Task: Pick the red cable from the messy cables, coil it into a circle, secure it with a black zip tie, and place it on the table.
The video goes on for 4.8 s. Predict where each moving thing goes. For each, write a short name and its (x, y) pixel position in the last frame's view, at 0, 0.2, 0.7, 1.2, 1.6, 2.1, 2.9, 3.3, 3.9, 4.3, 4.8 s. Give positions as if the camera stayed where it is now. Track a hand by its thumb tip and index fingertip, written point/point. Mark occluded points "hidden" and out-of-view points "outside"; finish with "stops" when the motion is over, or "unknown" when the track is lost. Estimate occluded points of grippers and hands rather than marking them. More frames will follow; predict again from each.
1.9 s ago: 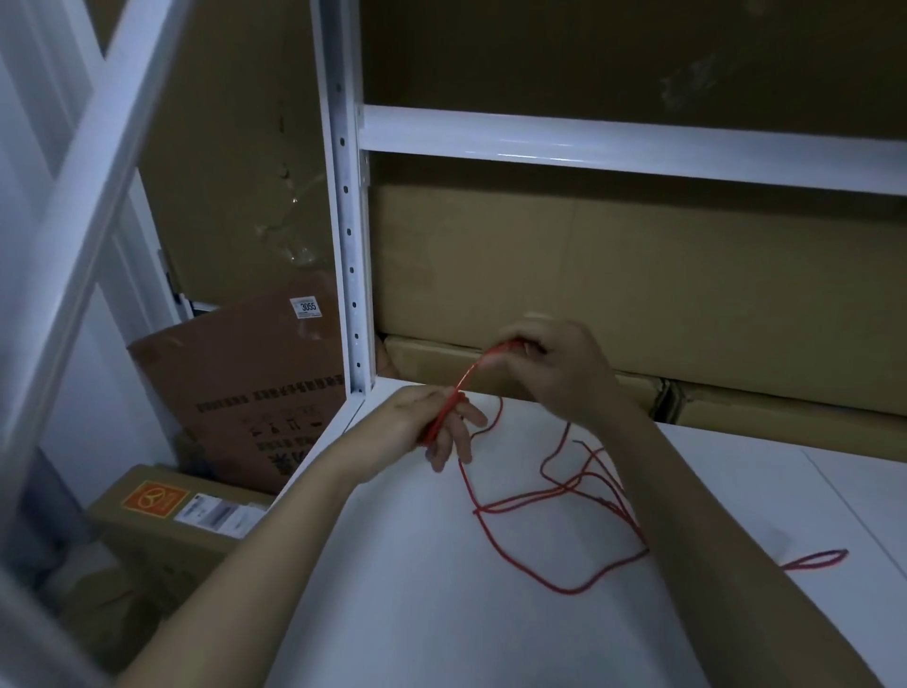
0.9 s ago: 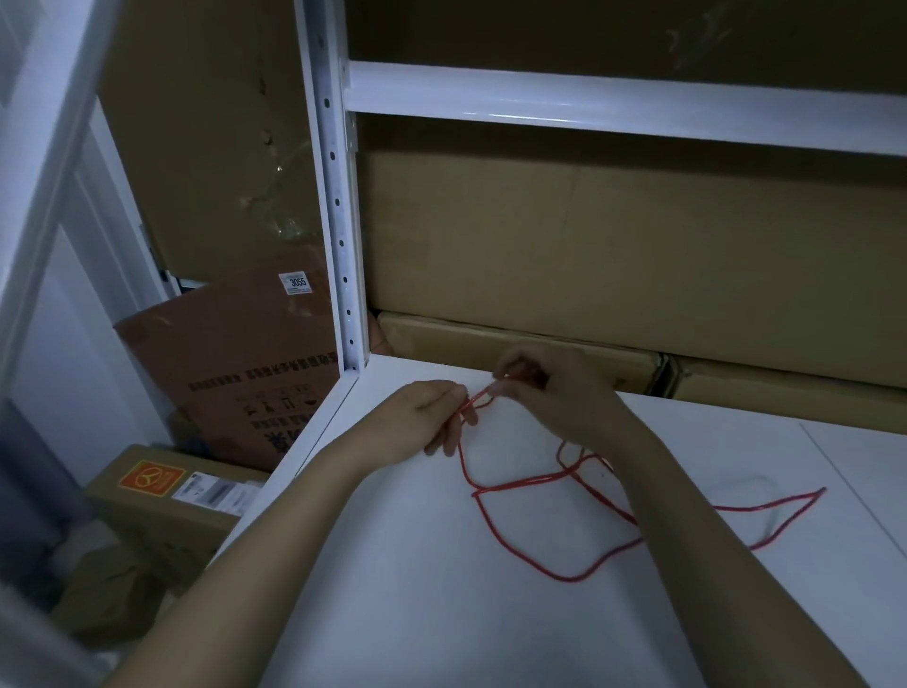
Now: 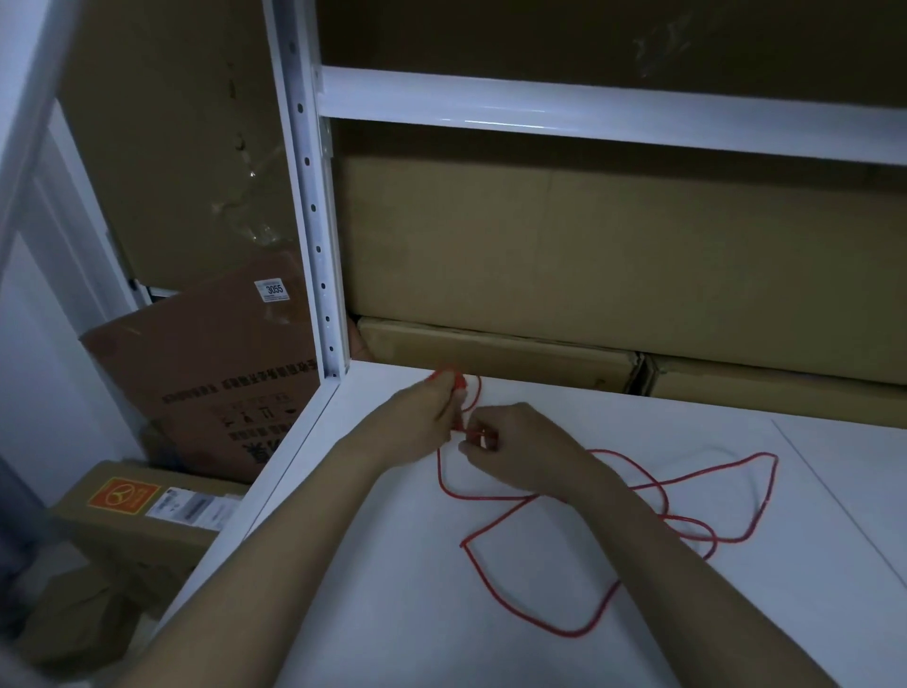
red cable: (458, 404) (458, 421) (479, 344) (527, 334) (532, 356) (532, 329) (478, 342) (430, 345) (393, 357) (405, 351) (419, 363)
left hand: (460, 391)/(451, 408) (483, 424)/(444, 439) (494, 337)/(488, 371) (484, 305)/(483, 349) (457, 271)/(470, 304) (454, 285)/(466, 324) (417, 310)/(434, 344) (367, 312)/(384, 350) (312, 347)/(335, 368) (348, 319)/(369, 354) (335, 323)/(356, 353)
right hand: (457, 440)/(462, 441) (485, 435)/(492, 430) (511, 427)/(512, 421) (575, 393)/(559, 395) (597, 481)/(580, 460) (546, 362)/(541, 351) (457, 418)/(472, 399) (451, 423)/(443, 412) (483, 414)/(472, 404) (512, 420)/(478, 397) (549, 395)/(541, 382)

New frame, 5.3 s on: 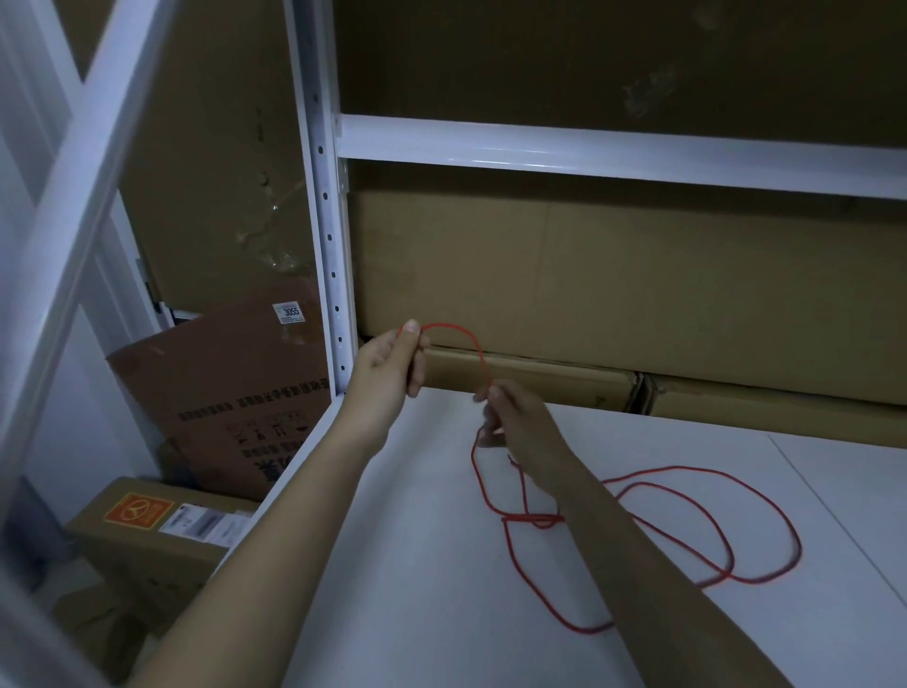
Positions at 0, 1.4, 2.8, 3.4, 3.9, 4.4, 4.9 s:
red cable: (461, 331) (442, 370) (483, 421) (473, 417) (502, 473) (480, 485) (499, 525)
left hand: (414, 321)/(431, 352) (421, 346)/(443, 374) (483, 386)/(495, 445) (465, 388)/(500, 392) (498, 424)/(526, 480) (467, 416)/(480, 480) (497, 477)/(513, 494)
right hand: (494, 386)/(475, 401) (533, 356)/(514, 352) (521, 379)/(516, 384) (519, 476)/(490, 433) (513, 457)/(523, 452) (481, 451)/(470, 454) (507, 478)/(496, 475)

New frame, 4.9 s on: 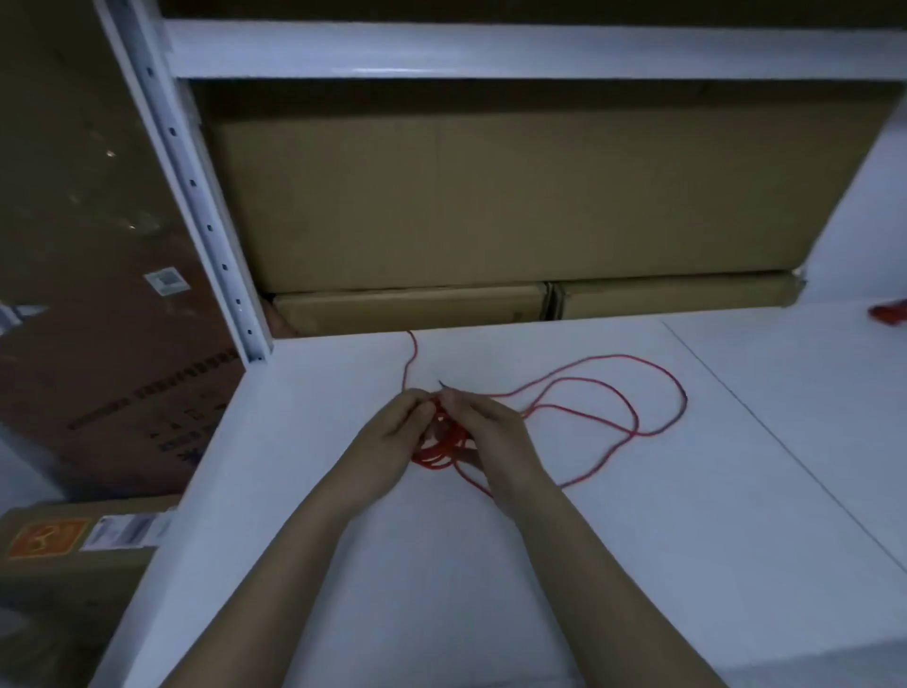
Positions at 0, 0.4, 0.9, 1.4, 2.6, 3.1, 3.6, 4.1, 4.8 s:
red cable: (439, 443) (614, 467) outside outside outside outside outside outside outside
left hand: (430, 399)/(448, 412) (609, 410)/(624, 431) outside outside outside outside outside outside outside
right hand: (440, 398)/(429, 398) (625, 442)/(611, 402) outside outside outside outside outside outside outside

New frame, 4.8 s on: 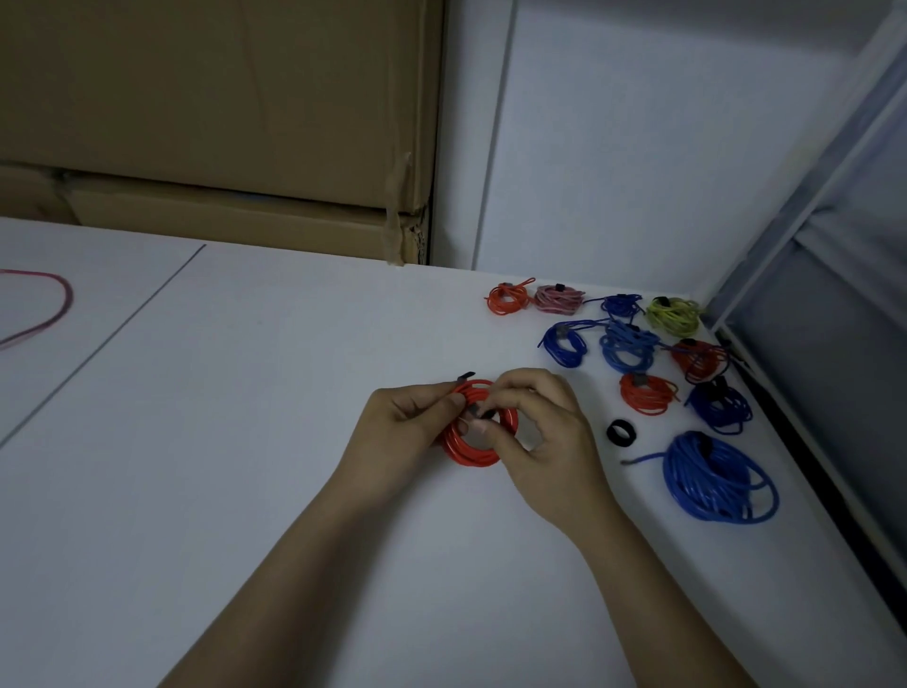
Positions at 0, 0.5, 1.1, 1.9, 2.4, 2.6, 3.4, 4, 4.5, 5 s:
red cable: (476, 426) (482, 434) (484, 444) (489, 437) (500, 435) (506, 434) (576, 433) (575, 418) (595, 415) hidden
black cable tie: (472, 396) (482, 404) (489, 403) (498, 402) (507, 407) (509, 408) (579, 396) (575, 394) (589, 402) hidden
left hand: (457, 397)/(484, 388) (466, 402)/(489, 412) (472, 412)/(501, 408) (486, 409)/(464, 393) (497, 403)/(472, 388) (492, 409)/(496, 392) (562, 402)/(552, 372) (562, 383)/(552, 377) (312, 359)/(294, 318) outside
right hand: (482, 416)/(479, 404) (498, 416)/(489, 405) (505, 402)/(485, 401) (508, 401)/(484, 388) (510, 414)/(491, 390) (508, 416)/(509, 389) (585, 401)/(567, 388) (646, 417)/(631, 395) (471, 368)/(470, 330) outside

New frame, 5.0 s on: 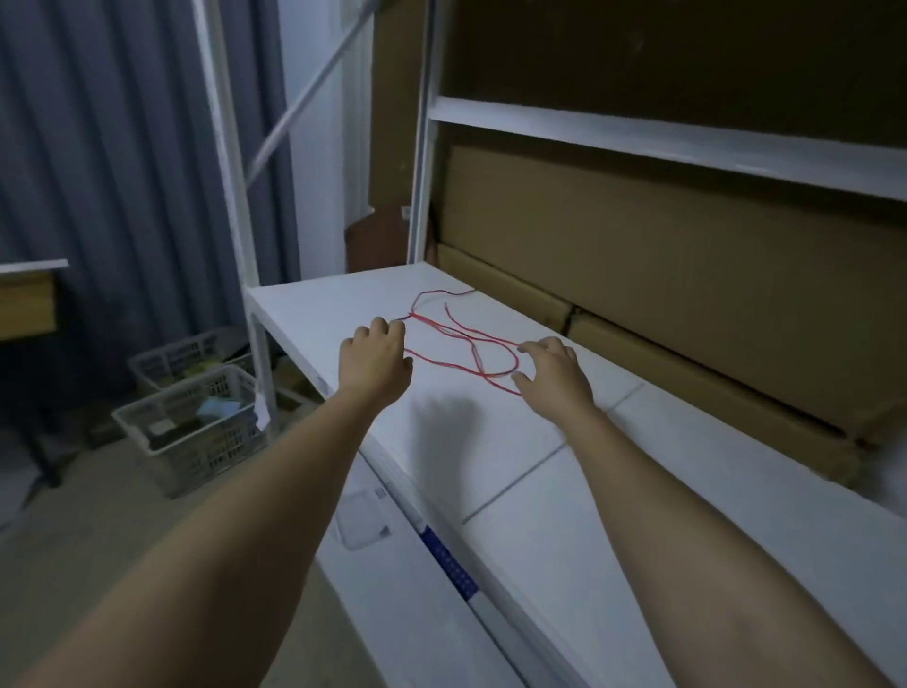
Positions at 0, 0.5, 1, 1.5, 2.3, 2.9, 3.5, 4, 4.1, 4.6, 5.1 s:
red cable: (461, 336) (461, 336) (446, 364) (442, 350) (424, 311) (447, 340) (457, 322) (441, 297) (445, 304) (424, 309) (438, 310)
left hand: (409, 351)/(396, 327) (354, 256)/(351, 241) (387, 236)/(392, 227) (428, 249)/(438, 234) (421, 208)/(416, 221) (398, 258)/(396, 270) (377, 233)/(371, 250) (380, 181)/(379, 188) (384, 176)/(393, 186) (403, 230)/(413, 243) (392, 191)/(405, 194)
right hand: (517, 368)/(522, 344) (442, 280)/(453, 281) (455, 284)/(456, 288) (455, 251)/(456, 253) (421, 216)/(426, 218) (422, 279)/(432, 256) (411, 256)/(418, 251) (427, 228)/(422, 252) (416, 243)/(423, 264) (389, 219)/(394, 227) (409, 244)/(399, 254)

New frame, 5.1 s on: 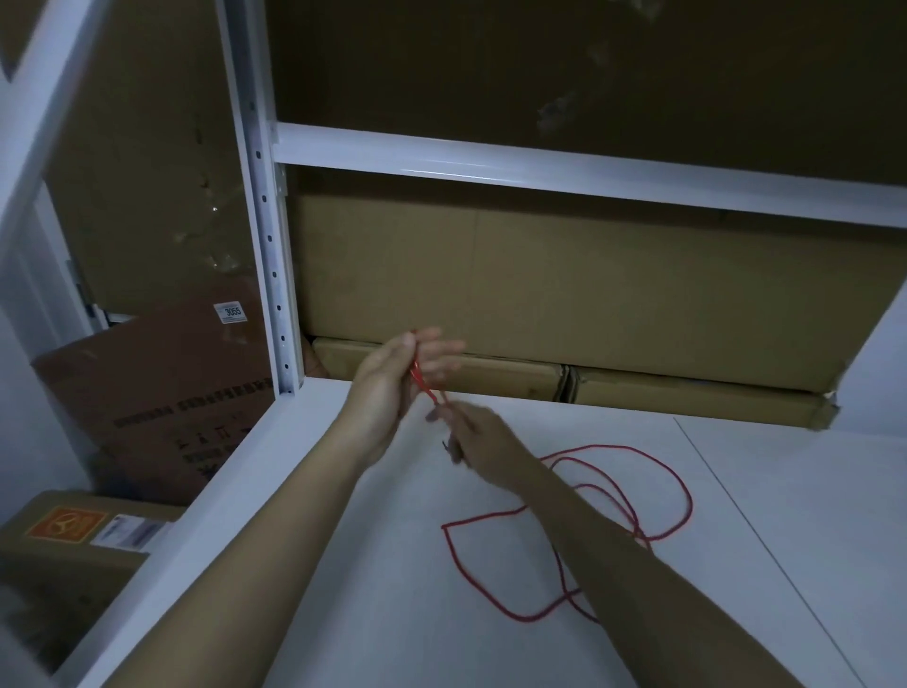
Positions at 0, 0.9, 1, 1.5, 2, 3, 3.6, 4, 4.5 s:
red cable: (581, 496) (568, 497) (548, 518) (561, 494) (537, 495) (552, 503) (439, 402) (411, 378) (429, 372)
left hand: (409, 337)/(445, 337) (414, 362)/(431, 369) (426, 390)/(435, 404) (383, 341)/(421, 344) (414, 368)/(457, 411) (412, 345)/(440, 341) (437, 368)/(462, 412) (438, 388)/(424, 401) (420, 332)/(451, 360)
right hand: (443, 406)/(427, 428) (415, 468)/(422, 470) (431, 434)/(427, 439) (429, 456)/(422, 473) (457, 385)/(449, 407) (418, 490)/(433, 487) (459, 384)/(451, 410) (433, 436)/(434, 451) (439, 393)/(432, 397)

